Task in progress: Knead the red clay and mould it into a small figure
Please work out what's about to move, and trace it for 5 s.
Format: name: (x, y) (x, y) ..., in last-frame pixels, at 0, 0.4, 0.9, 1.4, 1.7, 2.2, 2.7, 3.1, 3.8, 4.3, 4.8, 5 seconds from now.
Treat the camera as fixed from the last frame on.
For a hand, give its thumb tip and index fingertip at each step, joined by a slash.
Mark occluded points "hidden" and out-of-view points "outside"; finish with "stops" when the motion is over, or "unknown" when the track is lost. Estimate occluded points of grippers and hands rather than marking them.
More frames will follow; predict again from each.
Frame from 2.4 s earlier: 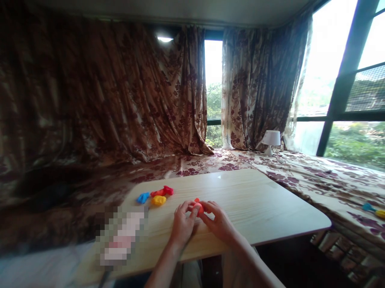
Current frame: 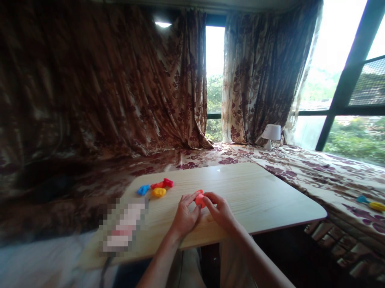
left hand: (201, 204)/(203, 193) (200, 203)/(202, 191) (199, 200)/(200, 192) (199, 199)/(200, 192) (200, 199)/(200, 193) (198, 201)/(199, 191) (198, 201)/(200, 191) (199, 203)/(201, 192) (203, 203)/(203, 192) (204, 205)/(204, 194) (198, 205)/(199, 200) (195, 205)/(198, 199)
right hand: (205, 197)/(201, 199) (205, 197)/(200, 197) (203, 200)/(200, 194) (201, 202)/(199, 192) (202, 202)/(198, 192) (204, 201)/(198, 192) (205, 200)/(199, 191) (206, 199)/(199, 192) (207, 195)/(200, 196) (204, 197)/(201, 199) (204, 198)/(201, 196) (204, 199)/(201, 194)

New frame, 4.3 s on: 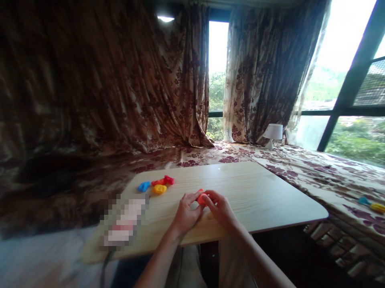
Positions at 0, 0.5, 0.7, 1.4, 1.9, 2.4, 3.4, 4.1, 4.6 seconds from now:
left hand: (204, 203)/(205, 192) (199, 203)/(199, 198) (196, 203)/(198, 197) (198, 202)/(202, 201) (195, 201)/(197, 197) (197, 202)/(199, 197) (201, 205)/(201, 196) stops
right hand: (205, 196)/(201, 197) (205, 196)/(202, 194) (204, 197)/(202, 192) (208, 200)/(202, 198) (208, 201)/(201, 198) (205, 201)/(200, 198) (208, 200)/(203, 191) (205, 198)/(199, 193) (211, 200)/(201, 189)

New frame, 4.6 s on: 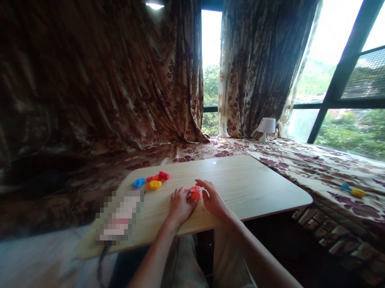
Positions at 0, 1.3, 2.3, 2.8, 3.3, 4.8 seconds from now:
coral-red clay piece: (196, 193) (188, 184) (191, 186) (190, 186) (194, 185) (194, 188)
left hand: (196, 198)/(196, 192) (190, 188)/(190, 185) (192, 189)/(195, 188) stops
right hand: (205, 192)/(195, 182) (204, 188)/(197, 183) (199, 191)/(198, 192) (199, 191)/(197, 187) (199, 191)/(197, 189) (198, 191)/(194, 186)

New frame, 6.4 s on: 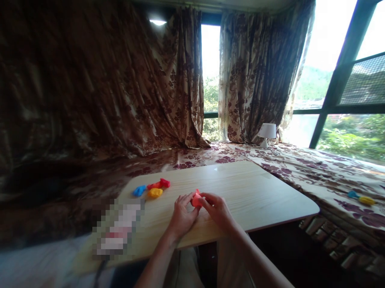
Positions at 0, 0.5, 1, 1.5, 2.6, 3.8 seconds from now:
left hand: (199, 205)/(199, 192) (198, 203)/(198, 193) (197, 202)/(200, 195) (199, 202)/(201, 198) (193, 198)/(199, 196) (195, 202)/(198, 193)

